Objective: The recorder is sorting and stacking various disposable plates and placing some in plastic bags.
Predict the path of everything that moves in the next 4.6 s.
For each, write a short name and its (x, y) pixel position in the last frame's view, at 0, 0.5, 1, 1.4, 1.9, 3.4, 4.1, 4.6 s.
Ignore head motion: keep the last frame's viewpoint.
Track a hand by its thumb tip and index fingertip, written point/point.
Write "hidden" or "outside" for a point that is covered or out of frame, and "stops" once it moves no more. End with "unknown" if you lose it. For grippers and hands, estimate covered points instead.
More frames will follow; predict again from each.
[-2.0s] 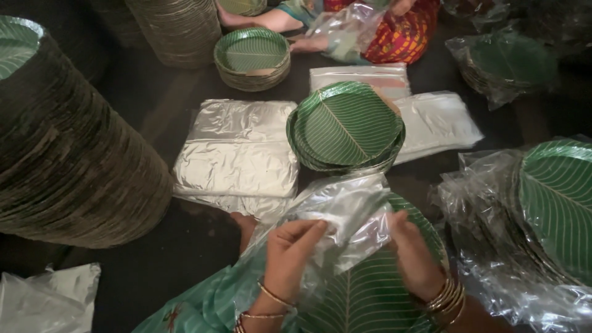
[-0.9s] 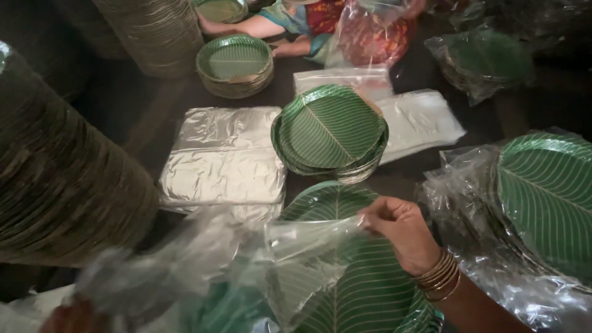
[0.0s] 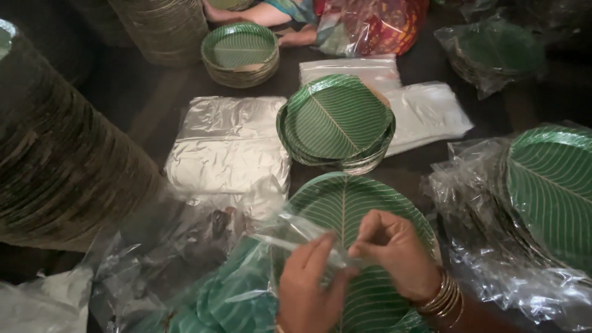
clear plastic bag: (282, 254) (290, 231) (313, 221) (312, 220) (311, 222) (306, 193) (276, 166) (340, 185)
left hand: (353, 268)/(332, 237) (332, 248)/(334, 225) (331, 245)/(319, 225) (328, 246)/(321, 227) (360, 274)/(353, 252) (227, 216)/(276, 211) (215, 200)/(211, 192) (276, 237)/(280, 219)
right hand: (354, 247)/(366, 243) (359, 258)/(355, 248) (372, 249)/(370, 248) (365, 253)/(361, 252) (362, 256)/(375, 258) (406, 184)/(366, 161) (354, 152)/(323, 145) (403, 195)/(400, 168)

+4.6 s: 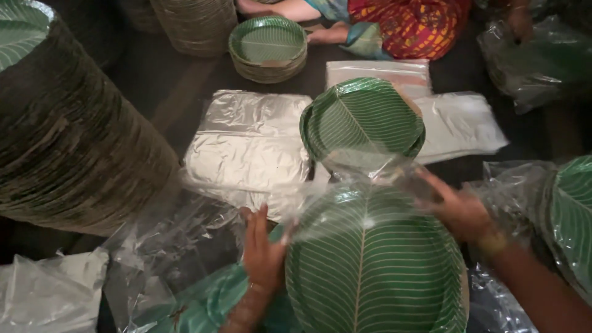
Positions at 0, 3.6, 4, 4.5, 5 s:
green leaf-print plate: (18, 30) (18, 30) (4, 71) outside outside
left hand: (288, 238)/(294, 220) (205, 263)/(196, 259) (207, 261)/(202, 258) (208, 256)/(204, 254) (212, 253)/(211, 253)
right hand: (421, 205)/(419, 177) (386, 152)/(380, 145) (26, 129)/outside (14, 87)/(1, 87) (16, 129)/outside

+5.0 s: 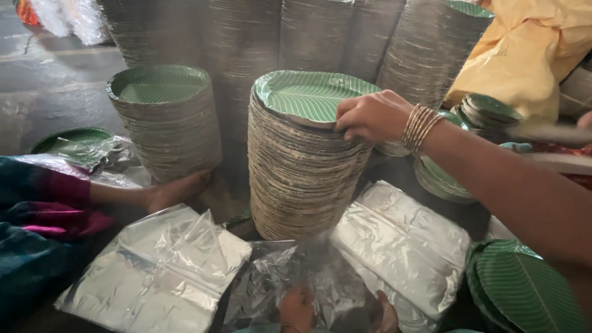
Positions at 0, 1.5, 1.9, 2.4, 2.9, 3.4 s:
green leaf-print plate: (316, 96) (560, 295) stops
green leaf-print plates with brown edge: hidden (320, 103) (320, 103) (321, 106) (367, 130) (422, 289)
left hand: (309, 291)/(306, 290) (308, 302)/(302, 297) (312, 302)/(311, 298) (323, 293)/(319, 293) (336, 300)/(319, 273) outside/(377, 310)
right hand: (344, 139)/(338, 128) (513, 325)/(491, 299) (429, 221)/(417, 195) (357, 144)/(341, 135) (389, 200)/(390, 191) outside

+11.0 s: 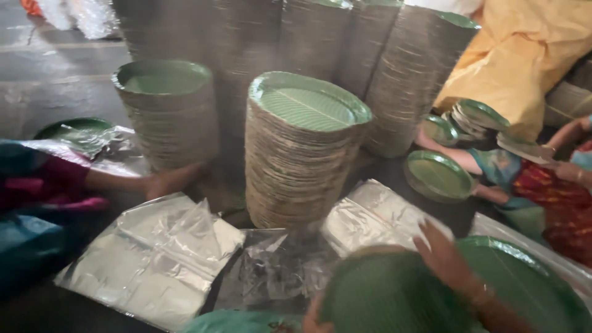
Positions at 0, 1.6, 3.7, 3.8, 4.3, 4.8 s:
green leaf-print plates with brown edge: (388, 296) (379, 291) (375, 296) (374, 296) outside hidden
small bunch of green leaf-print plates: (310, 102) (316, 97) (340, 117) (343, 125) (400, 274) outside
left hand: (330, 326)/(325, 297) (333, 318)/(319, 288) (321, 322)/(313, 288) (319, 320)/(313, 289) outside/(319, 326) outside
right hand: (421, 250)/(416, 230) (328, 146)/(316, 120) (355, 158)/(342, 138) (365, 172)/(350, 146) outside outside

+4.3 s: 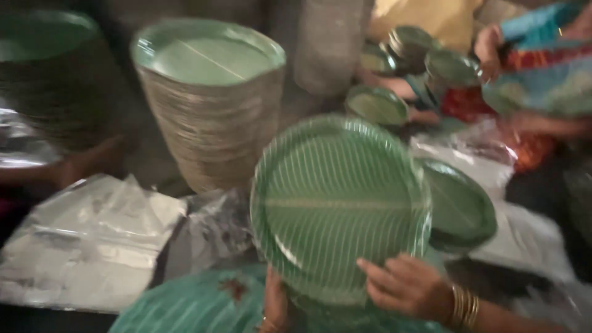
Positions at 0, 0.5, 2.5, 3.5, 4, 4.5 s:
clear plastic bag: (213, 227) (213, 227) (230, 225) (376, 279) (366, 269) (374, 176)
small bunch of green leaf-print plates: (340, 205) (409, 310) (439, 323) (456, 326) stops
left hand: (280, 277)/(286, 266) (308, 287)/(331, 280) (263, 239)/(263, 237) outside (336, 314)/(344, 300) (274, 197)/(290, 176)
right hand: (381, 286)/(375, 283) outside outside (440, 275)/(432, 275) (448, 276)/(434, 280) (482, 285)/(415, 253)

